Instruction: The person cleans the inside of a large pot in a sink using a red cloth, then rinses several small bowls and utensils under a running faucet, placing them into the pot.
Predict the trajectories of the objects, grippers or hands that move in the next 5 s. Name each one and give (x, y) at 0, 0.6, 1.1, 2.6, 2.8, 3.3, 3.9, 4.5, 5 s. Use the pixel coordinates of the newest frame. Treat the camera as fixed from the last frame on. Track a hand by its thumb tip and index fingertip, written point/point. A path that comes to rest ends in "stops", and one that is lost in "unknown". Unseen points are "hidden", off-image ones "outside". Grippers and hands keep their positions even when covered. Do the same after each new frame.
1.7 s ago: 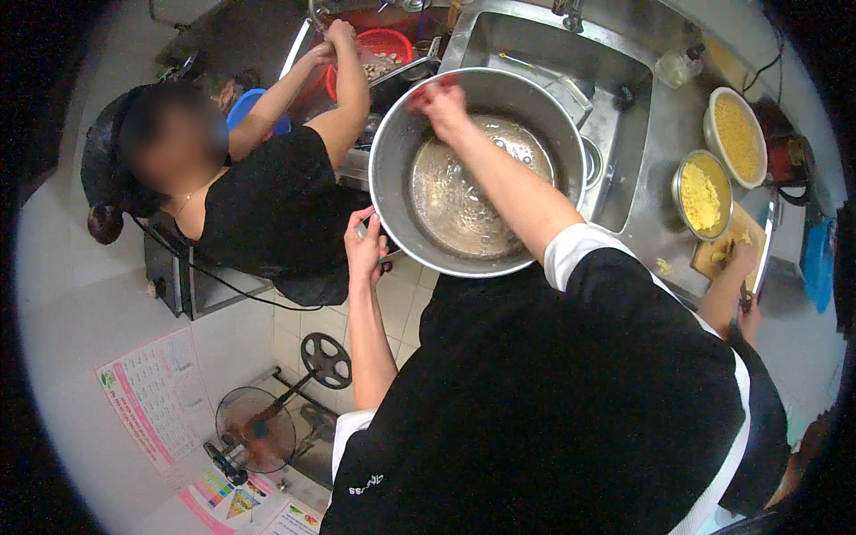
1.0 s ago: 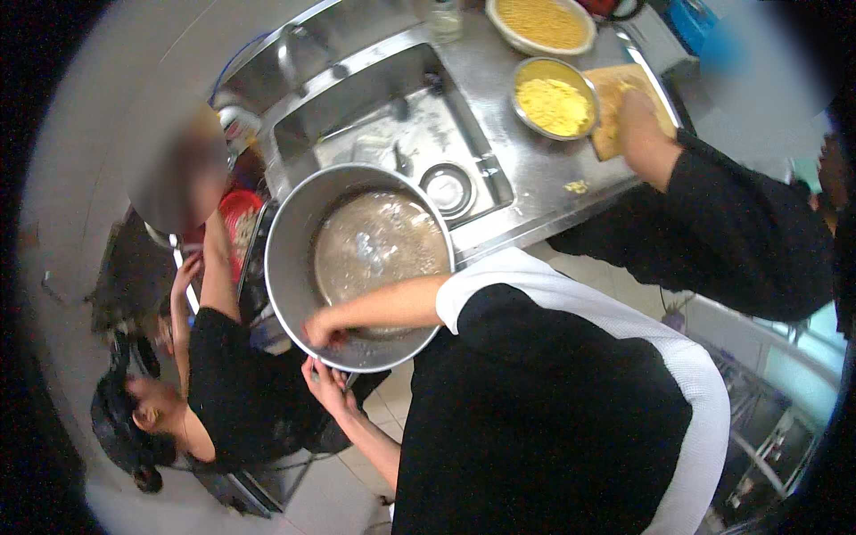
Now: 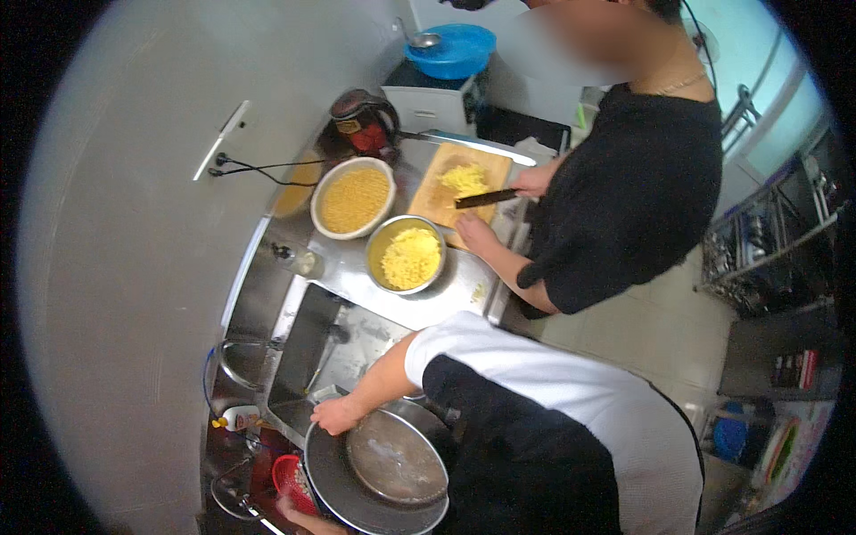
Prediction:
large metal pot: (380, 465) (398, 458) (379, 466) stops
red cloth: hidden hidden (351, 505) (346, 432) (383, 455) (395, 488) (365, 429) (449, 417) (434, 478)
left hand: (305, 506)/(289, 503) outside/(408, 534) outside outside stops
right hand: (341, 427)/(341, 422) (441, 410)/(439, 403) (360, 505)/(361, 508) (378, 435)/(364, 438) (398, 445)/(388, 459) (410, 483)/(394, 489) (354, 427)/(363, 419) (440, 423)/(442, 422) (441, 469)/(445, 476)

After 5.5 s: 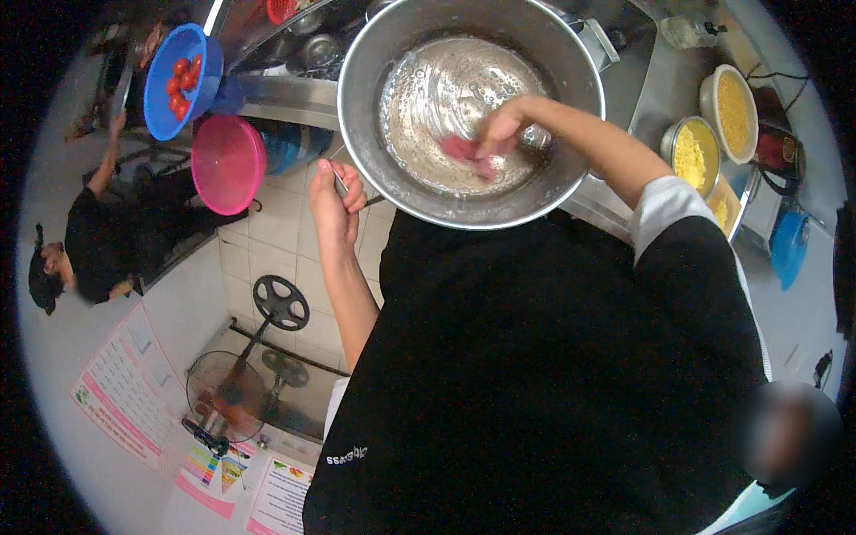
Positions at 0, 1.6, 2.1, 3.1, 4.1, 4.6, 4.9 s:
large metal pot: (469, 111) (471, 112) (478, 107) (474, 111) (474, 96) (480, 86) (514, 95)
red cloth: (467, 154) (503, 195) (390, 63) (482, 44) (565, 123) (612, 186) (639, 76)
left hand: (322, 161)/(341, 172) (322, 162)/(341, 175) (322, 163)/(340, 173) (322, 164)/(340, 178) (367, 101)/(362, 92) (367, 133)/(371, 126) (359, 152)/(375, 135)
right hand: (475, 136)/(474, 129) (514, 190)/(505, 189) (385, 63)/(384, 70) (499, 64)/(490, 58) (434, 188)/(434, 187) (631, 179)/(622, 159) (655, 81)/(640, 62)

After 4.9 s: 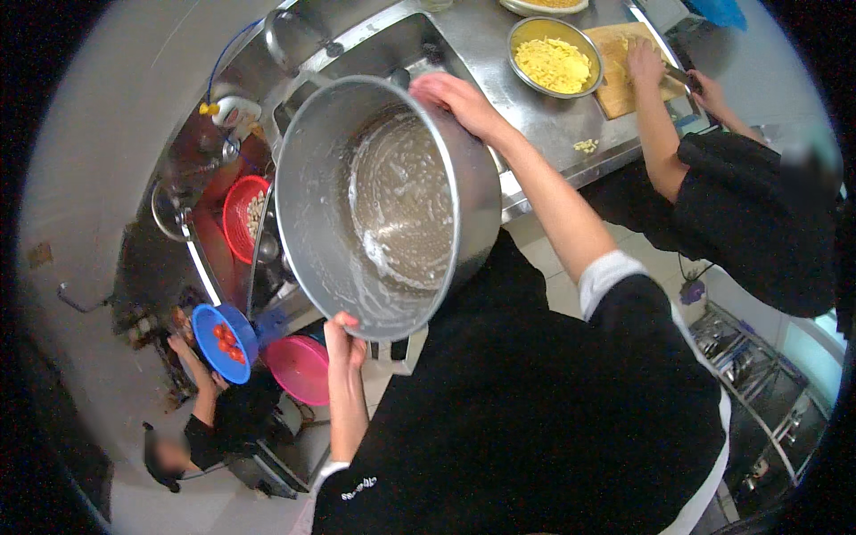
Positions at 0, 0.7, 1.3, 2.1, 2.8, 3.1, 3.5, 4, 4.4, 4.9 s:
large metal pot: (385, 206) (366, 205) (370, 182) (362, 242) (340, 214) (331, 211) (337, 216) (343, 222) (303, 190) (348, 206)
red cloth: (425, 94) (450, 108) (477, 125) hidden hidden hidden (409, 52) (259, 130) (425, 207) (413, 160)
left hand: (353, 317)/(356, 297) (386, 330)/(385, 319) (409, 303)/(392, 283) (381, 351)/(381, 330) unknown
right hand: (433, 83)/(416, 83) (416, 164)/(400, 176) (471, 110)/(452, 91) (389, 161)/(375, 176) (391, 172)/(370, 176) (450, 214)/(426, 215) (407, 65)/(399, 17) (261, 147)/(249, 133) (420, 231)/(403, 205) (396, 203)/(375, 210)

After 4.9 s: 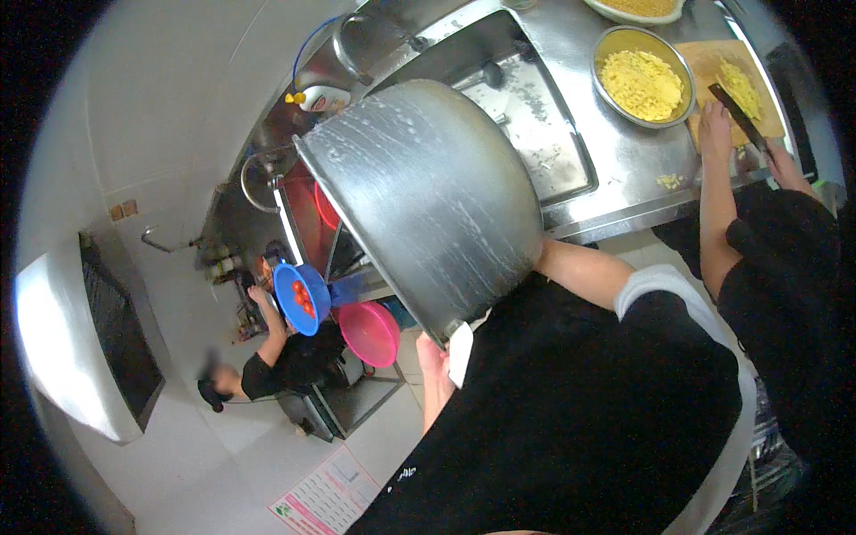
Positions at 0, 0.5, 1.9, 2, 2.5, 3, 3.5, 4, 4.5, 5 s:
large metal pot: (421, 207) (413, 238) (449, 250) (454, 248) (447, 285) (445, 273) (398, 297) stops
red cloth: (474, 184) (473, 142) (542, 167) (547, 161) (533, 189) (535, 174) (537, 151) (540, 115) (451, 189) (410, 257)
small steel bowl: hidden hidden hidden hidden (503, 187) (513, 148) (517, 99) (470, 95) (444, 149) (435, 226)
left hand: (421, 324)/(435, 311) (411, 341)/(415, 331) (396, 308)/(400, 300) (394, 305)/(397, 299) (394, 326)/(390, 331) (395, 323)/(373, 323) (388, 236)/(366, 225) (445, 115)/(431, 102) (402, 165)/(405, 155) (377, 255)/(399, 245)
right hand: (464, 213)/(446, 214) (461, 121)/(438, 123) (539, 159)/(530, 160) (538, 155)/(533, 159) (520, 184)/(531, 190) (533, 160)/(530, 158) (549, 100)/(555, 102) (511, 86)/(517, 87) (455, 185)/(449, 171) (409, 257)/(408, 251)

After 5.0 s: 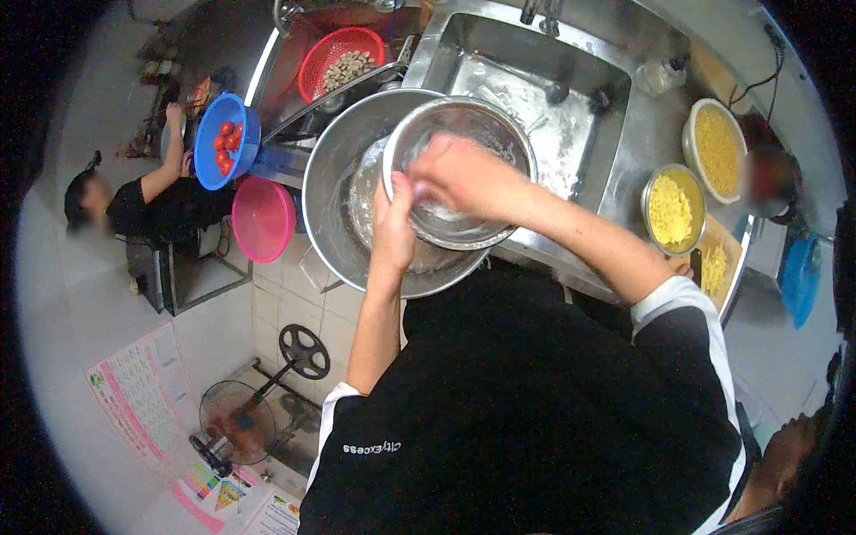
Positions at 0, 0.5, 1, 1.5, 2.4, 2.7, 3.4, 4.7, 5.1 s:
red cloth: (428, 187) (406, 193) (406, 167) (460, 165) (542, 166) (539, 159) (514, 162) hidden (431, 147)
small steel bowl: (460, 174) (383, 195) (368, 173) (420, 230) (388, 196) (398, 211) (402, 198) stops
white rice paddle: (513, 120) (513, 120) (513, 120) (513, 120) (513, 120) (513, 120) (527, 142) (422, 121) (422, 208)
left hand: (396, 159)/(409, 163) (310, 203)/(337, 182) (327, 209)/(337, 191) (363, 232)/(385, 225) (354, 194)/(343, 184) (367, 214)/(358, 206) (380, 184)/(362, 169) (445, 169)/(438, 155) (441, 219)/(450, 220)
right hand: (430, 187)/(429, 179) (403, 201)/(401, 185) (389, 171)/(388, 138) (429, 170)/(408, 180) (545, 154)/(532, 147) (545, 145)/(540, 151) (508, 147)/(509, 153) (420, 113)/(414, 109) (426, 145)/(425, 138)

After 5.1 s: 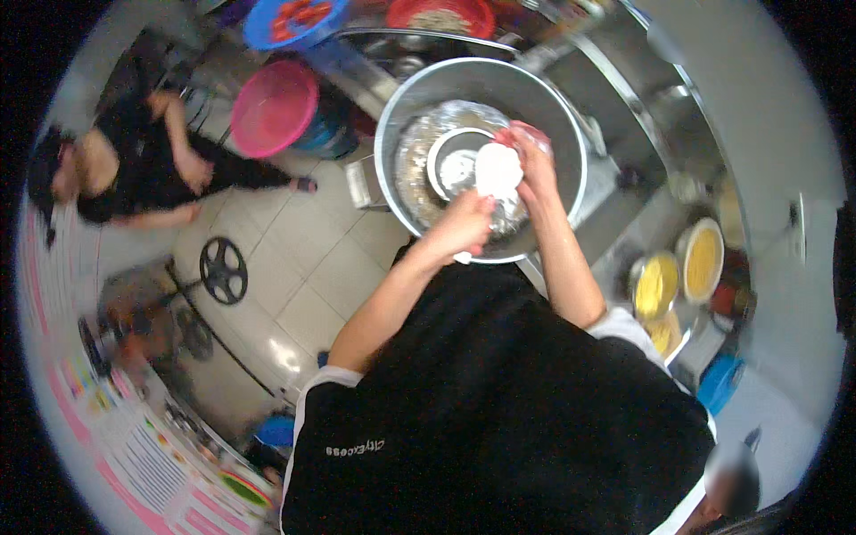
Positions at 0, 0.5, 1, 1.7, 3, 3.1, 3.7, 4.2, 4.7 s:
red cloth: (524, 138) (499, 168) (507, 171) (573, 188) (615, 190) (620, 192) (649, 194) (546, 150) (532, 206)
white rice paddle: (492, 182) (486, 155) (515, 142) (523, 160) stops
metal ladle: (582, 132) (582, 132) (582, 132) (582, 132) (591, 178) (595, 181) (601, 178) (493, 126) (450, 139)
left hand: (503, 200)/(506, 205) (477, 179)/(485, 203) (505, 215)/(504, 230) (465, 227)/(462, 229) (620, 183)/(628, 170) (616, 186)/(622, 173) (623, 188)/(632, 162) (512, 100)/(510, 98) (427, 102)/(424, 102)
right hand: (524, 134)/(521, 128) (505, 161)/(472, 157) (500, 176)/(507, 167) (575, 195)/(570, 182) (616, 180)/(629, 171) (615, 180)/(629, 173) (638, 198)/(653, 153) (528, 152)/(535, 165) (519, 226)/(511, 209)

